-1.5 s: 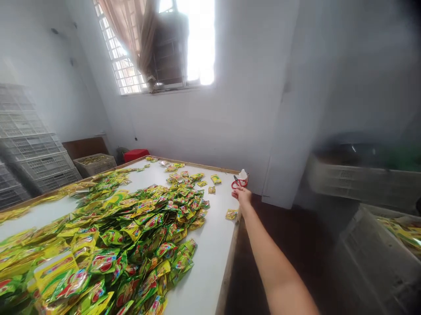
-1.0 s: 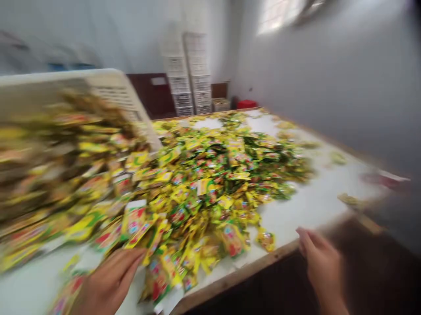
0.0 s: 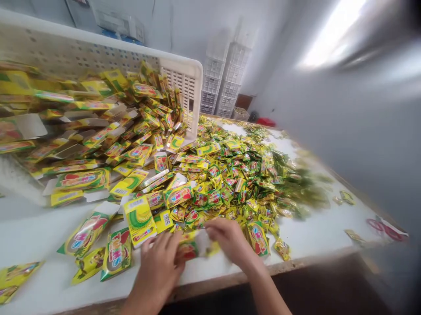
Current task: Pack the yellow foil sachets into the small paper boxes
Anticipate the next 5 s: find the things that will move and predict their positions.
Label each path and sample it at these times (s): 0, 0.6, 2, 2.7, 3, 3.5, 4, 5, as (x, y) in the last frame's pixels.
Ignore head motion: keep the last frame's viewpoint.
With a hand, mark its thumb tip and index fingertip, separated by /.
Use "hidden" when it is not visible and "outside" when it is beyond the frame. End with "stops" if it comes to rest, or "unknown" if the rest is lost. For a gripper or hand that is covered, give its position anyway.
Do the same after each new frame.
small yellow-green paper box: (191, 247) (168, 247) (175, 255) (172, 259) (177, 270) (175, 278) (176, 276) (180, 274)
yellow-green foil sachets: hidden (209, 237) (217, 266) (177, 247) (179, 246) (175, 256) (173, 257) hidden
left hand: (177, 252)/(182, 233) (175, 250)/(164, 232) (176, 258)/(170, 237) (178, 261)/(171, 242) (185, 260)/(182, 253) (184, 260)/(186, 255) (182, 256)/(182, 255) (174, 263)/(183, 251)
right hand: (207, 234)/(201, 233) (221, 233)/(216, 235) (217, 264)/(216, 260) (182, 250)/(172, 246) (191, 240)/(178, 241) (183, 252)/(178, 251) (181, 259)/(174, 259) (193, 259)/(188, 260)

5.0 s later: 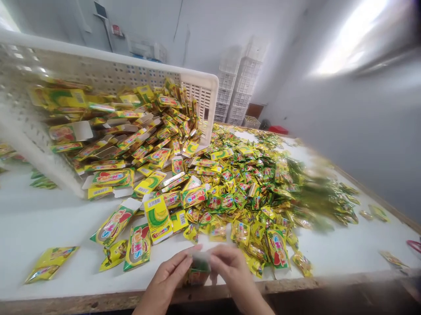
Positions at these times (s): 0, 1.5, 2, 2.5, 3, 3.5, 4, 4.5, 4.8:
small yellow-green paper box: (277, 249) (277, 249) (279, 242) (240, 243) (194, 244) (195, 250) (199, 261) (200, 267) (200, 266)
yellow-green foil sachets: hidden hidden hidden hidden (220, 208) (219, 212) (211, 238) (199, 241) hidden
left hand: (192, 258)/(200, 248) (195, 267)/(202, 255) unknown
right hand: (211, 256)/(205, 257) (204, 262)/(204, 258) (275, 247)/(287, 228) (229, 265)/(225, 267) (223, 213)/(222, 205) (218, 211)/(218, 204) (214, 241)/(206, 238) (202, 251)/(199, 257) (214, 246)/(211, 245)

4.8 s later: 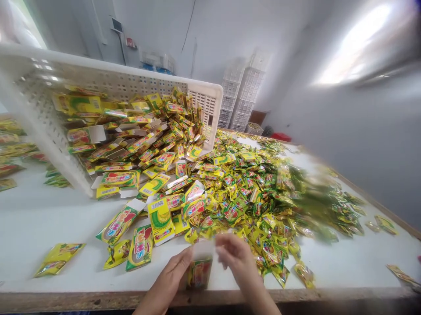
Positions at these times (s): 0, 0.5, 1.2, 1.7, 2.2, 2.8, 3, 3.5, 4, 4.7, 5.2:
small yellow-green paper box: (196, 208) (196, 208) (196, 208) (196, 208) (196, 208) (196, 208) (196, 208) (196, 208) (196, 208) (200, 245) (202, 255)
yellow-green foil sachets: hidden hidden hidden hidden hidden hidden hidden hidden (222, 233) (218, 229) (207, 240)
left hand: (196, 253)/(203, 246) (198, 254)/(200, 245) (201, 272)/(204, 256) (202, 267)/(205, 256) (201, 269)/(210, 259) (200, 267)/(208, 256) (202, 270)/(211, 262) unknown
right hand: (214, 248)/(211, 248) (207, 253)/(204, 250) (213, 263)/(212, 265) (217, 261)/(219, 265) (215, 259)/(213, 263) (213, 258)/(212, 263) (214, 265)/(207, 272) (233, 210)/(237, 211) (222, 233)/(228, 231) (219, 229)/(218, 227) (214, 245)/(206, 236)

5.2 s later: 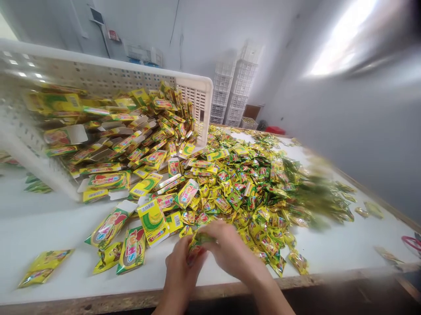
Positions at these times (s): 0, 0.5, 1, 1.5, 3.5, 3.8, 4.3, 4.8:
small yellow-green paper box: (195, 254) (201, 268) (199, 267) (198, 268) hidden hidden hidden hidden
yellow-green foil sachets: hidden hidden hidden hidden (217, 236) (215, 247) (217, 232) (197, 278)
left hand: (204, 252)/(199, 243) (206, 259)/(206, 244) (202, 257)/(206, 241) (199, 255)/(202, 246) (194, 242)/(191, 236) (215, 241)/(214, 239) (185, 232)/(186, 231) (155, 218)/(145, 201)
right hand: (208, 243)/(199, 235) (205, 243)/(204, 238) (199, 265)/(199, 262) (205, 255)/(200, 249) (218, 231)/(218, 228) (220, 263)/(213, 248) (221, 230)/(223, 223) (207, 273)/(202, 271)

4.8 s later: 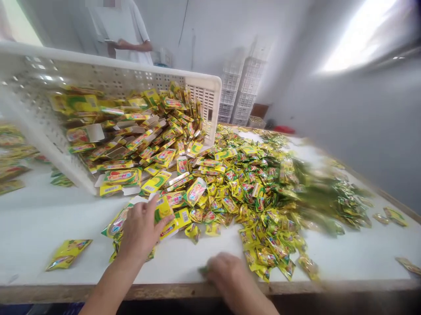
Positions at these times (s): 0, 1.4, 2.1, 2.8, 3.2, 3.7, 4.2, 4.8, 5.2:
small yellow-green paper box: (164, 215) (190, 226) (199, 251) (198, 270) (197, 264) (201, 265) (202, 260) (200, 267) hidden
yellow-green foil sachets: (205, 271) (224, 252) (223, 229) (203, 257) (200, 253) hidden hidden hidden hidden
left hand: (165, 212)/(155, 195) (183, 228)/(183, 217) (195, 250)/(198, 239) (206, 264)/(209, 255) (203, 260)/(207, 255) (199, 258)/(207, 250) (198, 250)/(200, 236) (198, 271)/(206, 256) unknown
right hand: (214, 267)/(209, 265) (226, 253)/(231, 244) (224, 240)/(220, 232) (216, 261)/(205, 262) (207, 251)/(200, 251) (210, 259)/(208, 253) (205, 249)/(203, 244) (210, 274)/(204, 262) (229, 207)/(230, 207)

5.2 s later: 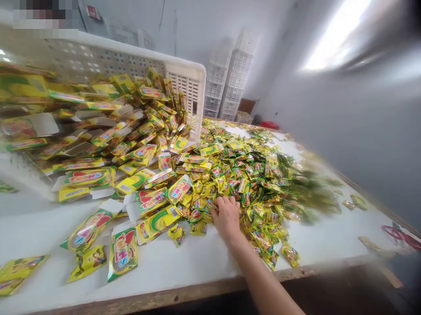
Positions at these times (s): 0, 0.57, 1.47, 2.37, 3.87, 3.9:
small yellow-green paper box: (123, 251) (123, 251) (123, 251) (94, 264) (179, 275) (181, 274)
yellow-green foil sachets: hidden (201, 232) (200, 246) (192, 269) hidden hidden
right hand: (216, 206)/(218, 205) (199, 232)/(194, 231) (202, 255)/(202, 242) (194, 277)/(196, 275) (195, 253)/(193, 247) (194, 254)/(192, 248)

